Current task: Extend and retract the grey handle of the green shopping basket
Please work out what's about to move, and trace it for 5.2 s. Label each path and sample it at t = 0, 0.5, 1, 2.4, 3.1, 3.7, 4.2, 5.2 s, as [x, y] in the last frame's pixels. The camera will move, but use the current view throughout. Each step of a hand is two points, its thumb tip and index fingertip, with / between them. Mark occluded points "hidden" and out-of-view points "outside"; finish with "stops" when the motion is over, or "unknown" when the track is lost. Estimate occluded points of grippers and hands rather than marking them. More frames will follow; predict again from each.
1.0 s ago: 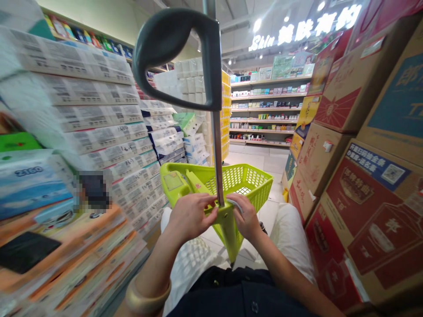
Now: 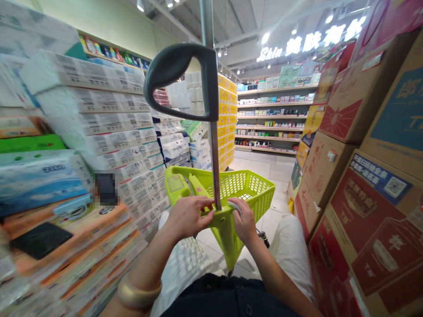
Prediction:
small grey wiping cloth: [235, 207] [229, 212] [231, 208] [225, 209] [231, 209] [227, 210] [233, 208] [233, 209]
left hand: [214, 212]/[216, 209] [213, 211]/[216, 208] [212, 211]/[215, 205] [218, 222]/[218, 204] stops

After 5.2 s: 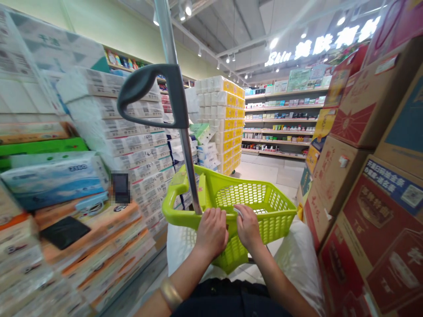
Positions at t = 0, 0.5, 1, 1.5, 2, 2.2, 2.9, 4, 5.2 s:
small grey wiping cloth: [239, 212] [234, 214] [230, 215] [237, 213] [244, 211] [230, 214] [242, 213] [235, 215] [231, 215]

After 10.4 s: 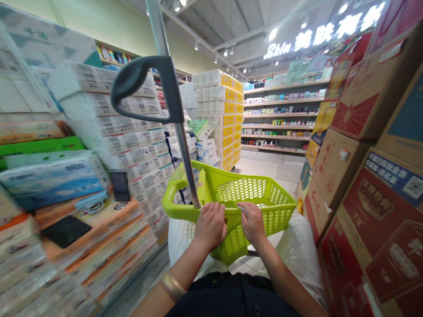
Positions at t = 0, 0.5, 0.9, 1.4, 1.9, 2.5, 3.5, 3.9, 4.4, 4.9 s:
small grey wiping cloth: [242, 209] [243, 210] [245, 210] [244, 209] [239, 206] [242, 208] [248, 210] stops
left hand: [223, 222]/[224, 211] [217, 215]/[219, 206] [216, 214]/[218, 205] [215, 213]/[217, 205] [213, 208]/[215, 197] [231, 223]/[234, 204] [234, 228]/[236, 207] stops
right hand: [244, 212]/[236, 206] [244, 211]/[237, 204] [247, 211]/[240, 205] [245, 211]/[238, 205] [241, 209]/[235, 202] [245, 211]/[238, 203] [251, 214]/[243, 206] [258, 213]/[250, 205] [254, 214]/[246, 206] [253, 214]/[246, 206]

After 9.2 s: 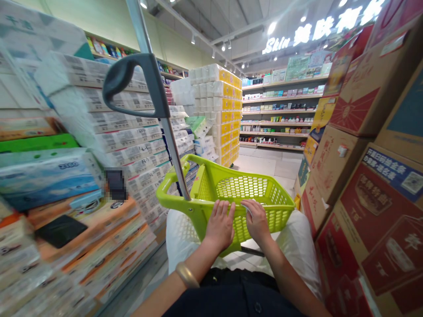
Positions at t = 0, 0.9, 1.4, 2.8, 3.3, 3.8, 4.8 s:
small grey wiping cloth: [246, 208] [255, 206] [257, 206] [247, 209] stops
right hand: [249, 212]/[239, 203] [257, 210]/[250, 202] [259, 209]/[251, 200] [249, 212]/[240, 203] [254, 210]/[246, 202] stops

